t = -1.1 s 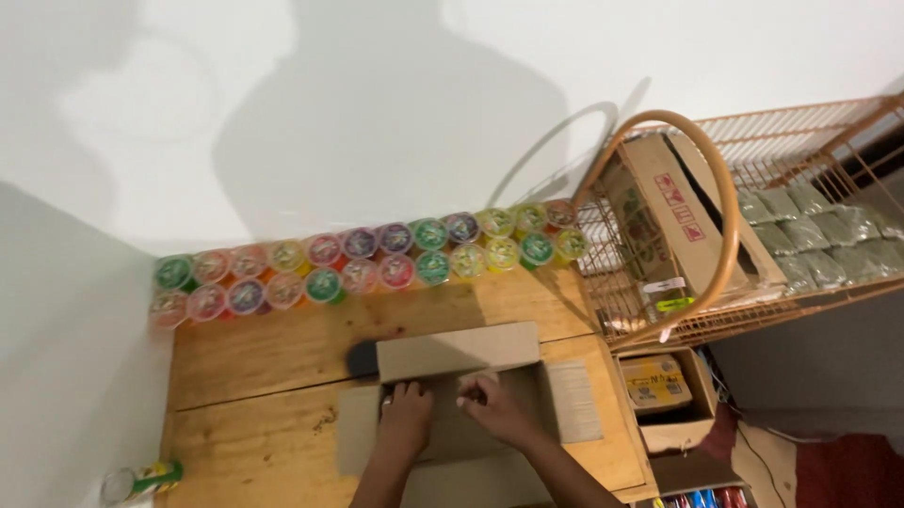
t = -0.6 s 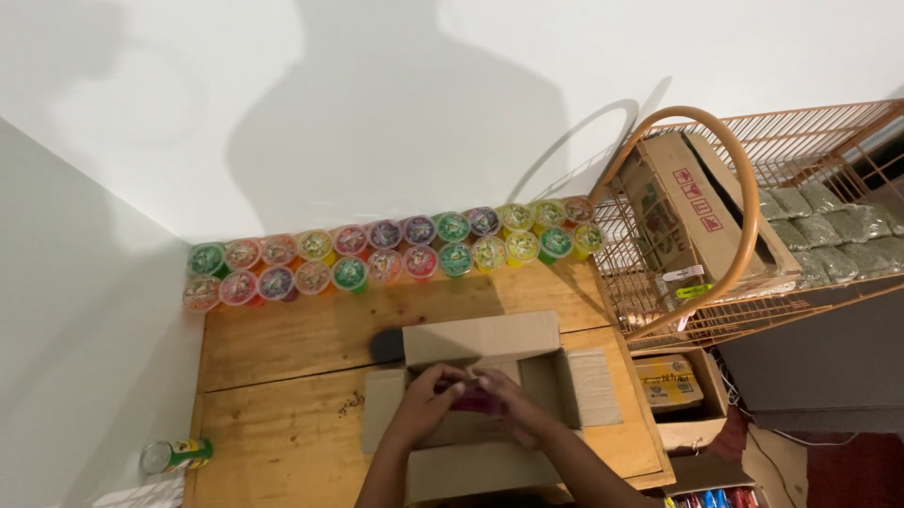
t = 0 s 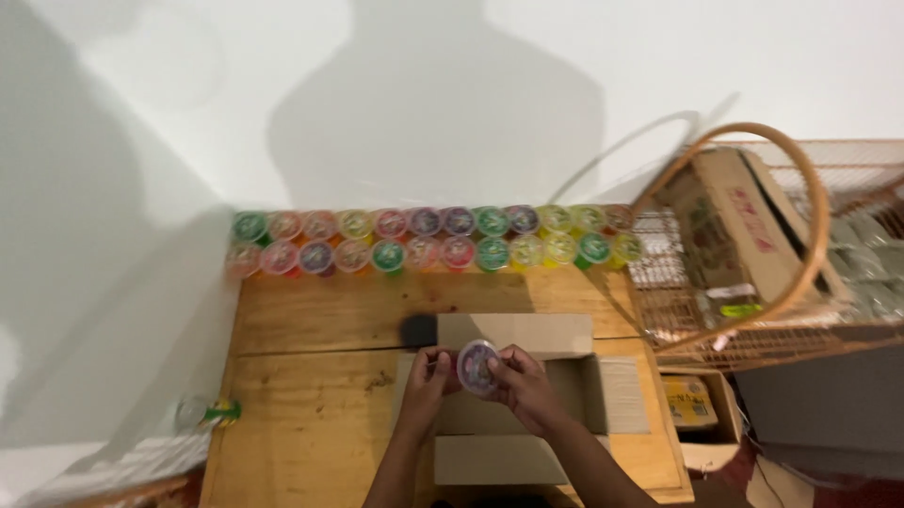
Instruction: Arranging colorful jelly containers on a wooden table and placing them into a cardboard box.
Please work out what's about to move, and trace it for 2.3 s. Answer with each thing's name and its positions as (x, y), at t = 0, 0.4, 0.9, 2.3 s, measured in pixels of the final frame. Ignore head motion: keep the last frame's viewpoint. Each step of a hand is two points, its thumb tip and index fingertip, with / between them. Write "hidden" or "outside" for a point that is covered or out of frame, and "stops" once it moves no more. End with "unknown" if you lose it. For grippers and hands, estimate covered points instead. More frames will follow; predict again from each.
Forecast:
purple jelly cup: (477, 367) (337, 359) (267, 337) (225, 294)
left hand: (449, 358)/(450, 352) (329, 369)/(334, 360) (261, 353)/(258, 348) (408, 382)/(394, 375)
right hand: (495, 359)/(491, 362) (356, 355)/(353, 354) (288, 335)/(286, 337) (487, 348)/(492, 338)

